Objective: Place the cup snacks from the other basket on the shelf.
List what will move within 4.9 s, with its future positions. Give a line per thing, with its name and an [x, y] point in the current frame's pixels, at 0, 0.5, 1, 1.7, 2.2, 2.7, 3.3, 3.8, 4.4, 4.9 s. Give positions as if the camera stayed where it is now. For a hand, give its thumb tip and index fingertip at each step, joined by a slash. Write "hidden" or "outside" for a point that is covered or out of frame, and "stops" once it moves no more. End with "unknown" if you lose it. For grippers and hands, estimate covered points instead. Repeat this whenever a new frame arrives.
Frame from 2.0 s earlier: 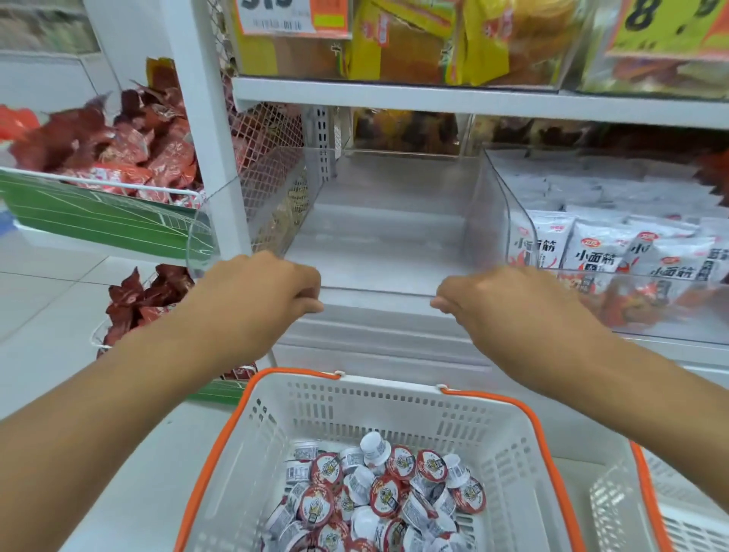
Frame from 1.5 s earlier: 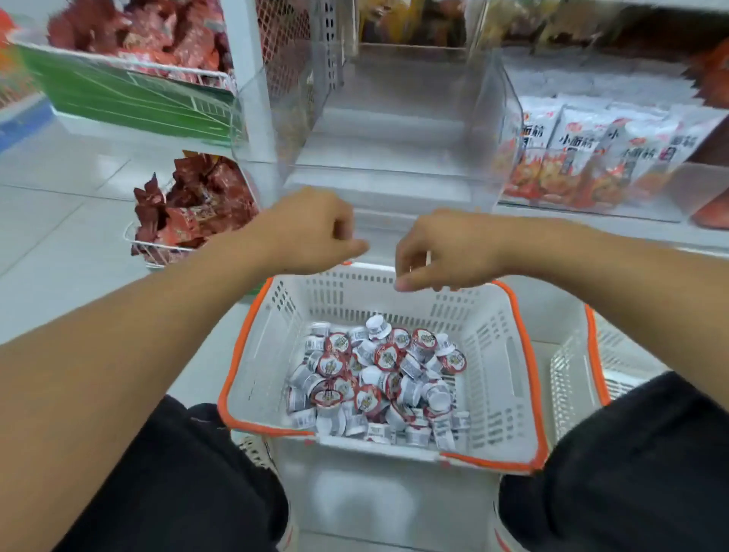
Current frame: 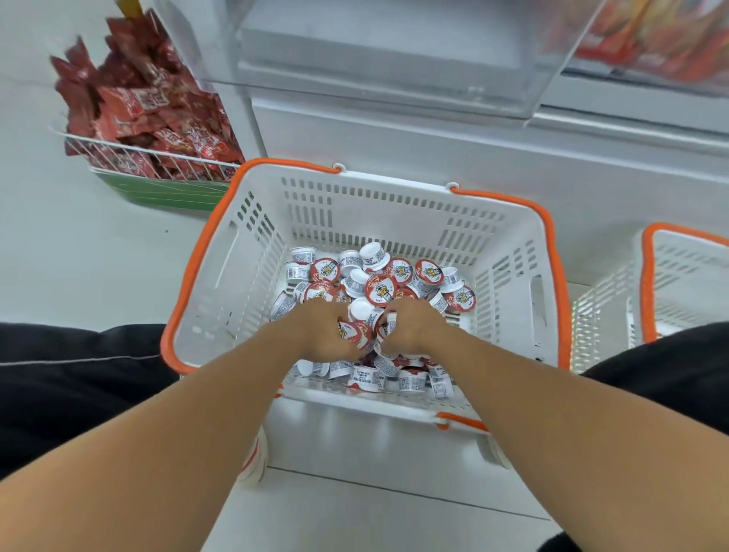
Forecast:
red-lidded white snack cup: hidden [412, 312] outside outside outside outside stops
red-lidded white snack cup: hidden [411, 267] outside outside outside outside outside stops
red-lidded white snack cup: [351, 331] [333, 228] outside outside outside outside outside outside outside outside
left hand: [362, 351]/[351, 325] [348, 265]/[328, 253] outside outside outside outside outside outside outside outside
right hand: [383, 347]/[385, 306] [406, 325]/[405, 292] outside outside outside outside outside outside outside outside

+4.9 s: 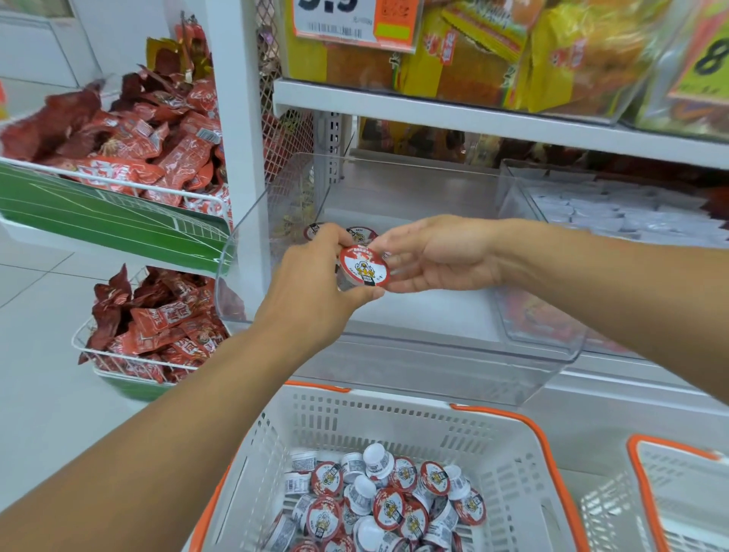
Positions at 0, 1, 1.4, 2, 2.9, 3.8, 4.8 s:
red-lidded white snack cup: [363, 267] [434, 265] [432, 255] hidden hidden [432, 259] [432, 259]
red-lidded white snack cup: hidden hidden hidden hidden outside [442, 453] [480, 288]
red-lidded white snack cup: hidden hidden hidden hidden [312, 519] [417, 445] [385, 271]
red-lidded white snack cup: hidden hidden hidden hidden hidden [366, 447] [339, 270]
left hand: [385, 291]/[353, 245] [373, 280]/[361, 262] [378, 265]/[364, 255] outside/[292, 513] [327, 518]/[308, 531] [440, 452]/[409, 417] [407, 293]/[377, 254]
right hand: [373, 256]/[363, 259] [413, 261]/[430, 253] [427, 239]/[443, 227] outside/[440, 525] outside/[415, 538] [408, 461]/[393, 426] [446, 264]/[455, 257]

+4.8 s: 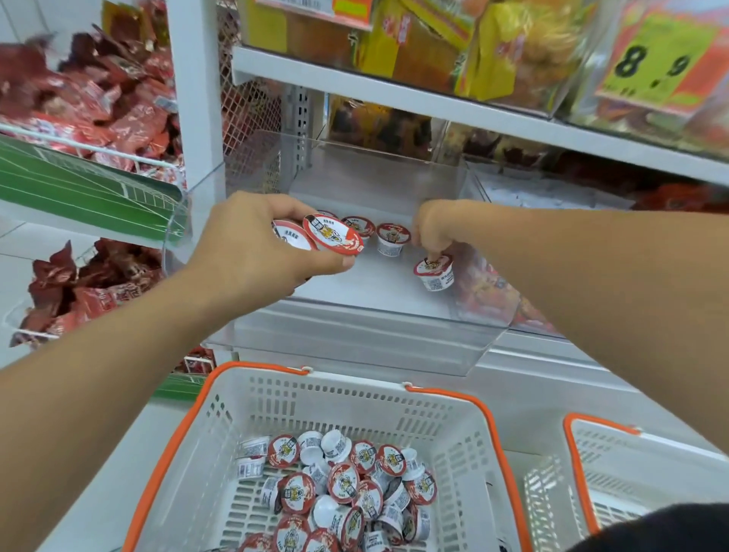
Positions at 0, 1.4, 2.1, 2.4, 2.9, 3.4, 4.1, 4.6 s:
red-lidded white snack cup: [435, 273] [425, 246] stops
red-lidded white snack cup: [334, 234] [308, 204] [268, 245] stops
red-lidded white snack cup: [292, 237] [274, 216] [252, 193] [267, 196] [310, 249] stops
left hand: [357, 260]/[331, 224] [338, 220]/[303, 195] [227, 165]/[259, 166] [236, 163]/[255, 157] [259, 259]/[248, 278] [257, 265]/[243, 290] [308, 295]/[259, 327] outside/[230, 515]
right hand: [404, 249]/[414, 243] [303, 199]/[290, 209] [283, 237]/[286, 237] [282, 161]/[268, 203] [321, 244]/[325, 241] [266, 253]/[248, 235] [423, 291]/[386, 287] outside/[368, 511]

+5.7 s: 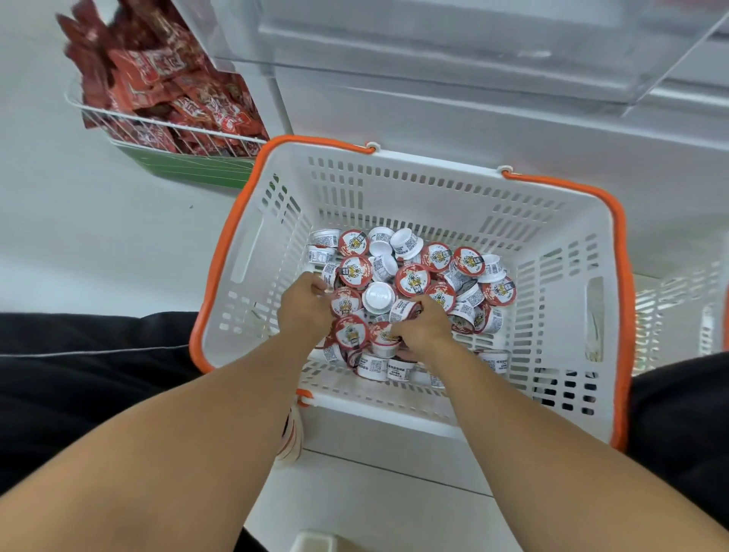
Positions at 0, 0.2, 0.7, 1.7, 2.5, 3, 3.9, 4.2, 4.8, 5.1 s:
red-lidded white snack cup: [385, 336] [375, 340] [384, 347] [462, 259] outside outside stops
red-lidded white snack cup: [403, 311] [390, 319] [405, 315] [523, 190] outside outside outside outside stops
red-lidded white snack cup: hidden hidden hidden [395, 267] outside outside outside outside outside outside
red-lidded white snack cup: hidden hidden [327, 341] [328, 284] outside outside outside outside outside outside
left hand: [327, 293]/[326, 286] [305, 301]/[324, 285] [326, 327]/[346, 324] [416, 253]/[387, 260] outside outside outside outside outside outside
right hand: [388, 334]/[403, 307] [361, 343]/[389, 319] [382, 350]/[393, 328] [475, 264]/[466, 211] outside outside outside outside outside outside

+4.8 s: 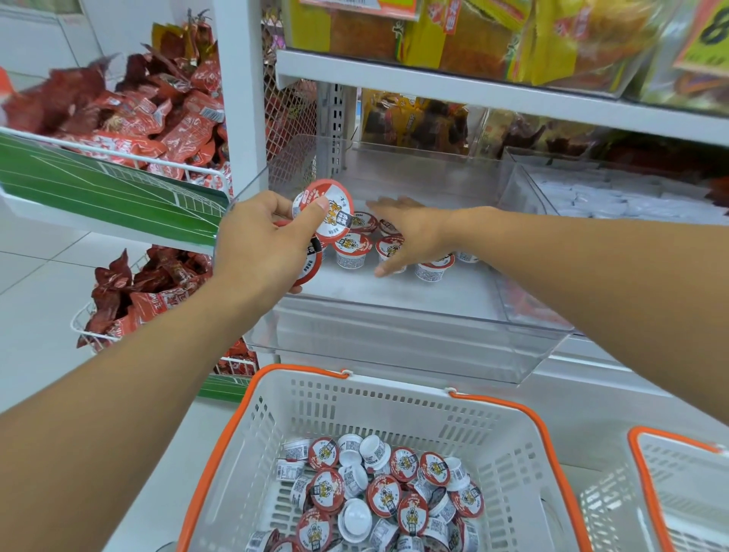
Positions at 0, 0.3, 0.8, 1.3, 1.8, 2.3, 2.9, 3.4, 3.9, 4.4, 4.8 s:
red-lidded white snack cup: [323, 211] [368, 199] [483, 276] [482, 273] [476, 277] stops
red-lidded white snack cup: [308, 261] [340, 250] [354, 263] [355, 265] [353, 262] [341, 255] [332, 219] [310, 265] hidden hidden hidden
left hand: [323, 192]/[307, 221] [354, 174]/[356, 214] [381, 212]/[359, 235] [381, 208]/[360, 233] [376, 206]/[357, 231] [347, 202]/[344, 227] [322, 198]/[322, 194] [271, 192]/[289, 174] [296, 257]/[289, 276] [303, 261]/[299, 280] [303, 228]/[298, 257]
right hand: [373, 265]/[369, 202] [361, 184]/[340, 196] [489, 269]/[481, 259] [464, 276]/[480, 263] [424, 269]/[431, 245] [416, 266]/[419, 246] [333, 185]/[326, 207] [312, 260]/[312, 267] [389, 266]/[385, 240] [390, 255]/[369, 235] [372, 254]/[356, 238]

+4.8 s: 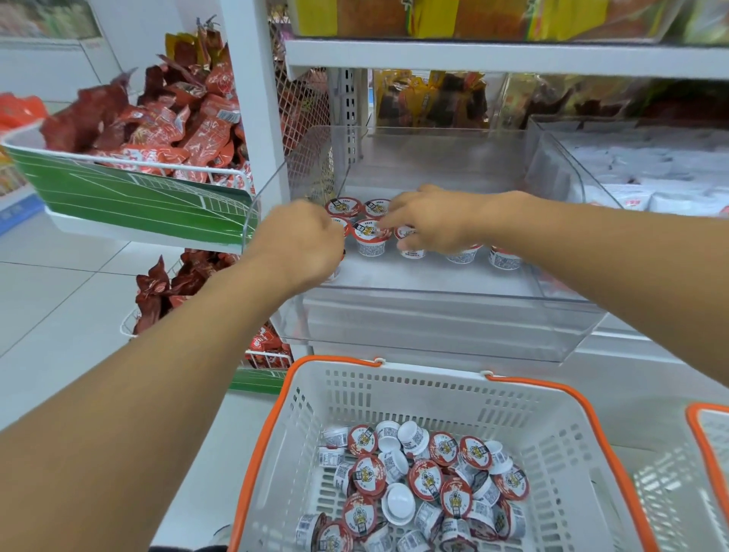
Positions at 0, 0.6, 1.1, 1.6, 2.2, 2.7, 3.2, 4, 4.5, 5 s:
red-lidded white snack cup: hidden hidden hidden [413, 483] [519, 444] [365, 238] [373, 270] stops
red-lidded white snack cup: hidden hidden hidden [396, 512] [469, 396] [302, 203] [322, 204] [396, 210] [424, 258] [420, 265]
red-lidded white snack cup: hidden hidden hidden [368, 513] [383, 427] [269, 253] [293, 248] [353, 244] [365, 249] [383, 211]
left hand: [325, 220]/[322, 248] outside/[327, 489] outside/[333, 520] [372, 499]/[366, 498] [470, 372]/[461, 380] [303, 186]/[290, 220] [320, 190]/[304, 215] [387, 172]/[369, 228] [348, 245]/[358, 242] [372, 209]/[378, 205]
right hand: [396, 241]/[378, 226] outside/[427, 488] [414, 542]/[390, 489] [397, 504]/[406, 487] [465, 341]/[461, 422] [364, 248]/[378, 236] [382, 289]/[379, 269] [392, 211]/[383, 216] [433, 261]/[440, 252] [402, 192]/[400, 216]

